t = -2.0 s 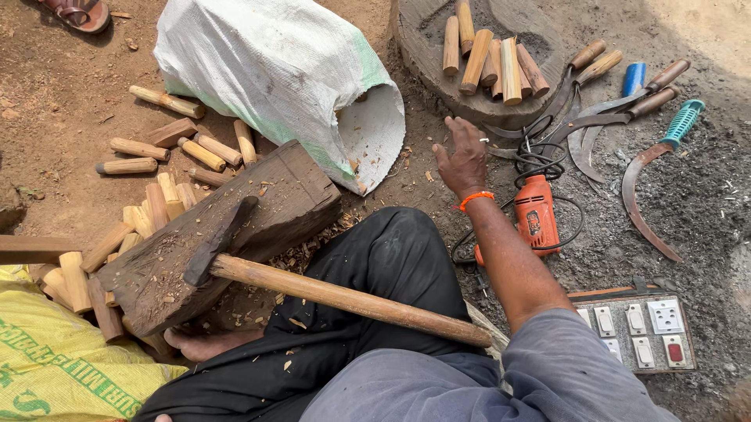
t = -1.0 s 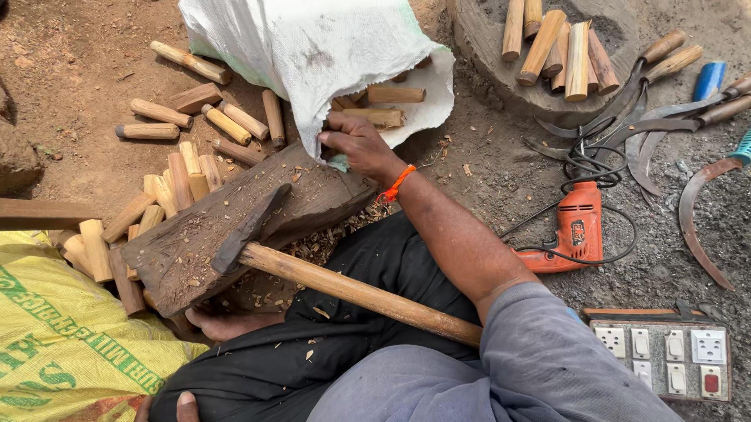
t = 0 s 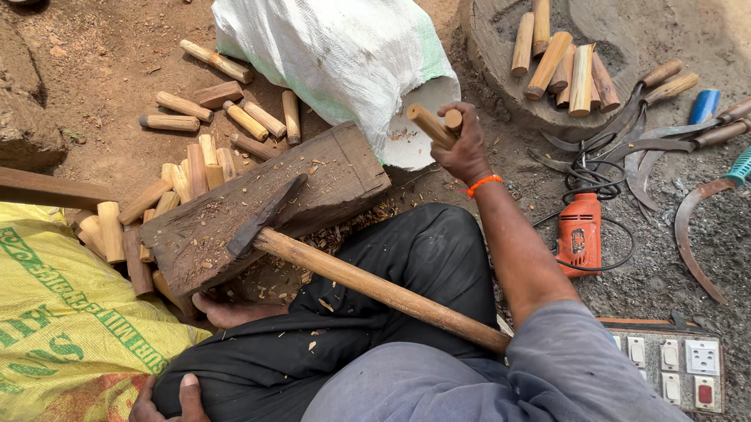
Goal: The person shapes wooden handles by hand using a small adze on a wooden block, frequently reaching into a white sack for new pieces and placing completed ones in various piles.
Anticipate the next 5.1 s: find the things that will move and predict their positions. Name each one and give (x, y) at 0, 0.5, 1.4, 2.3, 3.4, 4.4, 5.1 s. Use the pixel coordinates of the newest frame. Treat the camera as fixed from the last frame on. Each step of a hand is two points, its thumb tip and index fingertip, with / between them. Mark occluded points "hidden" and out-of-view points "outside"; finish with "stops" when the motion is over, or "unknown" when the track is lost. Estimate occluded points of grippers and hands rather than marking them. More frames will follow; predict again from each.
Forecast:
adze with long wooden handle: (349, 277) (349, 277) (349, 277) (302, 250) (137, 284) (138, 273) (196, 285)
pale wooden handle with dark streak: (431, 127) (458, 133) (224, 280) (153, 228) (137, 240) (137, 240) (152, 236)
tan wooden handle: (453, 121) (435, 179) (411, 115) hidden hidden hidden hidden
left hand: (187, 371)/(147, 383) (185, 364)/(146, 376) (208, 278)/(193, 251) (98, 216)/(131, 199) (123, 206)/(155, 204) (116, 205)/(148, 205) (109, 195)/(138, 180)
right hand: (434, 141)/(445, 106) (444, 170)/(441, 127) (401, 123)/(407, 89) (355, 241)/(323, 196) (286, 269)/(224, 208) (274, 250)/(216, 185) (293, 253)/(238, 207)

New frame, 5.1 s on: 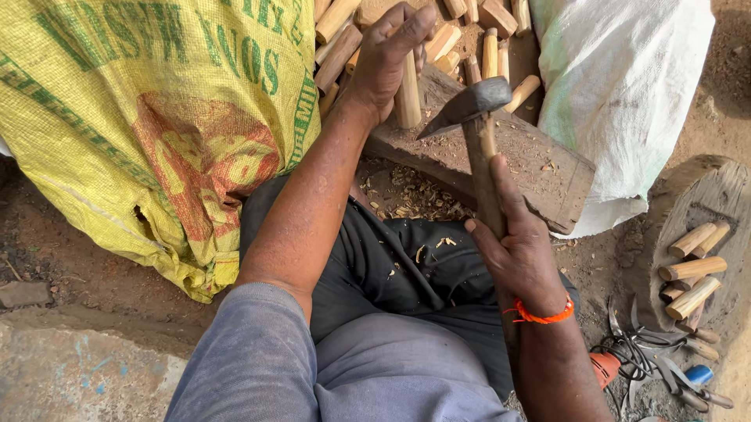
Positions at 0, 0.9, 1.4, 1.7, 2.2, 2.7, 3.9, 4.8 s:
adze with long wooden handle: (489, 193) (499, 184) (467, 185) (527, 185) (507, 188) (509, 171) (488, 184) (549, 175)
pale wooden handle with dark streak: (407, 84) (415, 93) (415, 87) (405, 85) (396, 76) (395, 74) (398, 73) (400, 79)
left hand: (424, 17)/(424, 25) (439, 47)/(435, 66) (434, 33)/(428, 53) (411, 27)/(417, 49) (407, 23)/(397, 21) (404, 21)/(398, 15) (415, 19)/(412, 10) (419, 33)/(412, 13)
right hand: (469, 219)/(499, 152) (469, 221)/(501, 152) (461, 217)/(485, 146) (493, 223)/(540, 151) (486, 215)/(523, 141) (482, 210)/(524, 131) (466, 207)/(492, 131) (510, 218)/(578, 145)

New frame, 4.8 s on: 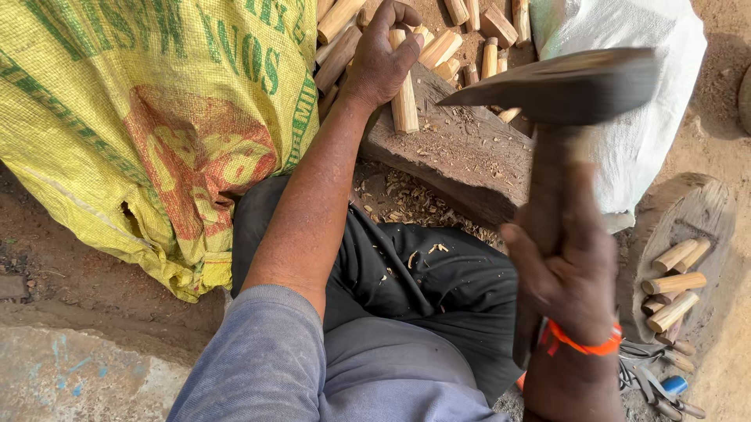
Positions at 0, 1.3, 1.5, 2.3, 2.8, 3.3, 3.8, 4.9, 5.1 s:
adze with long wooden handle: (552, 188) (649, 178) (485, 186) (601, 194) (488, 204) (464, 195) (469, 195) (651, 200) (472, 199)
pale wooden handle with dark streak: (402, 86) (397, 86) (395, 77) (396, 79) (395, 82) (390, 84) (395, 84) (386, 87) (389, 88)
left hand: (423, 41)/(416, 21) (407, 16)/outside (407, 6)/outside (400, 7)/(403, 2) (398, 7)/(401, 13) (397, 0)/(398, 3) (410, 11)/outside outside/(379, 30) outside/(385, 15)
right hand: (511, 228)/(582, 160) (553, 237)/(679, 179) (475, 209)/(512, 135) (521, 231)/(623, 158) (464, 224)/(494, 158) (453, 220)/(478, 147) (457, 220)/(482, 153) (533, 245)/(645, 186) (452, 217)/(478, 146)

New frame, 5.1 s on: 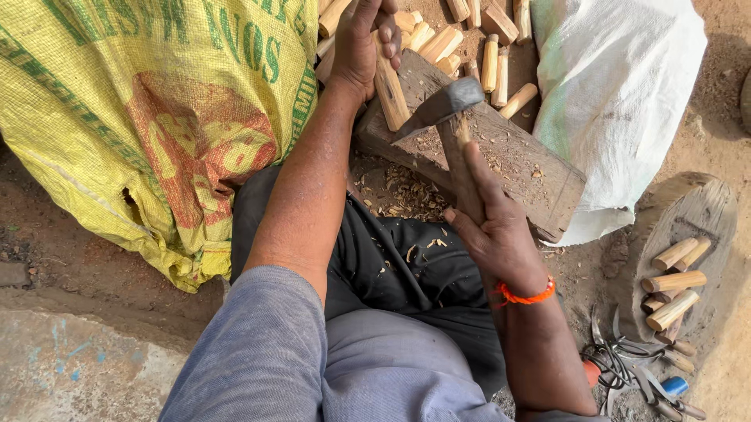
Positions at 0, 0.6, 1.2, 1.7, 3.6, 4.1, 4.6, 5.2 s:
adze with long wooden handle: (467, 188) (515, 225) (539, 252) (533, 274) stops
white woven sack: (616, 105) (616, 105) (616, 105) (616, 105) (616, 105) (616, 105) (749, 188) outside
pale wooden handle with dark streak: (390, 84) (373, 46) (386, 15) (409, 55) stops
tan wooden handle: hidden hidden hidden (610, 234) outside outside stops
left hand: outside/(387, 15) outside (360, 57)/(353, 44) (282, 196)/(260, 178) unknown
right hand: (452, 212)/(476, 140) (490, 224)/(535, 157) (497, 248)/(519, 225) (566, 211)/(565, 211) (680, 313)/(690, 313) (610, 232)/(607, 234) (663, 183)/(643, 168) (677, 173)/(675, 164)

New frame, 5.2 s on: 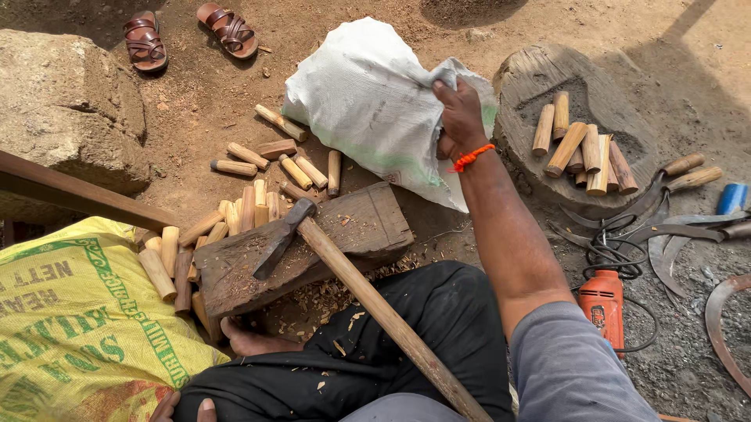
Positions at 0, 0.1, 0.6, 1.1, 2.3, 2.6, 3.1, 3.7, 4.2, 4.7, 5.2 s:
white woven sack: (381, 111) (377, 105) (384, 125) (434, 236) stops
brown wooden handle: hidden hidden hidden hidden hidden (470, 211) (514, 221) (434, 271) (387, 328) (511, 231) (503, 261)
bunch of three wooden handles: hidden hidden hidden hidden (476, 195) (454, 216) (453, 224) stops
left hand: (204, 362)/(178, 363) (203, 363)/(176, 364) (199, 382)/(168, 381) (198, 395)/(167, 394) (224, 381)/(195, 375) (199, 393)/(170, 388) (195, 395)/(165, 394) (364, 333)/(353, 298) (390, 358)/(374, 307) (296, 375)/(278, 344) (305, 382)/(288, 349)
right hand: (435, 95)/(432, 90) (464, 132)/(460, 123) (422, 145)/(416, 139) (428, 168)/(431, 157) (455, 210)/(445, 200) (457, 240)/(462, 218) (529, 206)/(532, 191) (455, 243)/(445, 216) (390, 327)/(385, 287) (483, 257)/(502, 239) (458, 289)/(462, 260)

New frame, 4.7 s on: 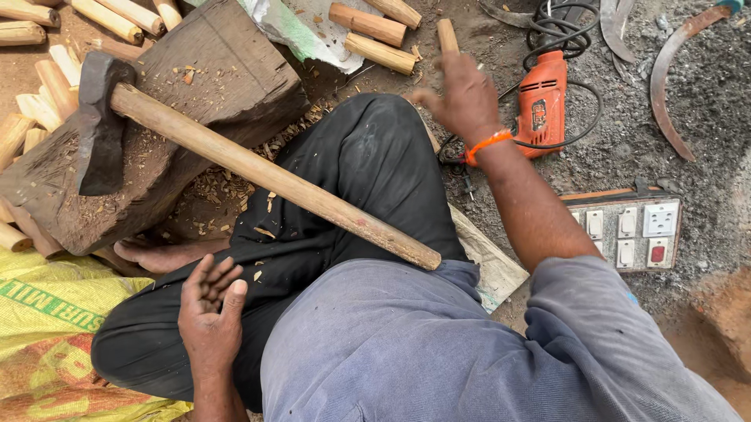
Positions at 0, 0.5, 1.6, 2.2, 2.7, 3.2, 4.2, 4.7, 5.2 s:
brown wooden handle: (448, 41) (445, 84) stops
bunch of three wooden handles: (373, 27) (373, 27) (373, 27) (373, 27) (373, 27) (365, 42) (426, 23) (459, 88) (498, 62)
pair of dark wooden handles: hidden hidden (396, 183) (331, 174) (31, 212) (35, 224) stops
left hand: (241, 280)/(210, 255) (255, 283)/(226, 257) (394, 176)/(384, 145) (340, 154)/(314, 116) (42, 191)/outside (117, 300)/(82, 303) (135, 323)/(108, 324) (169, 299)/(136, 298) (252, 255)/(225, 240)
right hand: (424, 92)/(443, 60) (406, 139)/(403, 103) (421, 194)/(404, 125) (382, 175)/(349, 114) (352, 183)/(335, 135) (393, 33)/(390, 21) (408, 49)/outside (440, 121)/(466, 32) (474, 60)/(522, 19)

